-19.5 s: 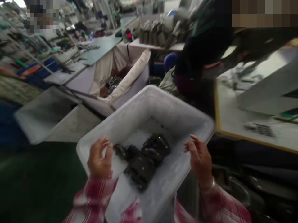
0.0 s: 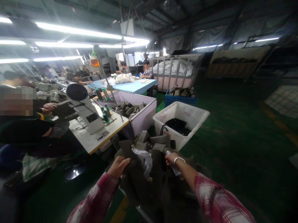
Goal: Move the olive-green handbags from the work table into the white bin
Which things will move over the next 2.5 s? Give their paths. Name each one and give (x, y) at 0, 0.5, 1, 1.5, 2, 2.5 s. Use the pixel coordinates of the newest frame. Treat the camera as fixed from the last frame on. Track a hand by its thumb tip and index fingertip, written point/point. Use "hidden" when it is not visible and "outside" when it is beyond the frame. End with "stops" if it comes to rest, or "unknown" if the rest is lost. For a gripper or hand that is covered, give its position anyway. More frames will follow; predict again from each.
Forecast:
olive-green handbag with wrapped handle: (139, 170) (138, 167) (138, 164) (138, 161) (135, 154) (139, 142)
olive-green handbag with wrapped handle: hidden (188, 169) (177, 172) (182, 167) (183, 165) (174, 150)

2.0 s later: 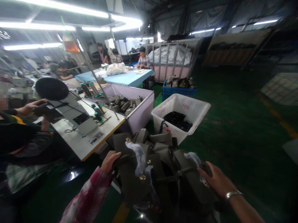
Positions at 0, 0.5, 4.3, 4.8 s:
olive-green handbag with wrapped handle: (136, 168) (140, 155) hidden hidden
olive-green handbag with wrapped handle: (193, 177) (188, 169) hidden hidden
right hand: (199, 168)/(205, 162) (143, 170)/(150, 143) unknown

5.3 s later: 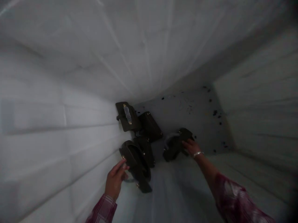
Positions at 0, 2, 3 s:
olive-green handbag with open flap: (137, 164) (144, 172) (132, 163)
olive-green handbag: (177, 144) (192, 133) (157, 169)
left hand: (126, 165)/(125, 159) (130, 181)/(128, 170) (141, 187)/(143, 183)
right hand: (181, 140)/(181, 143) (215, 131)/(213, 127) (153, 134)/(158, 126)

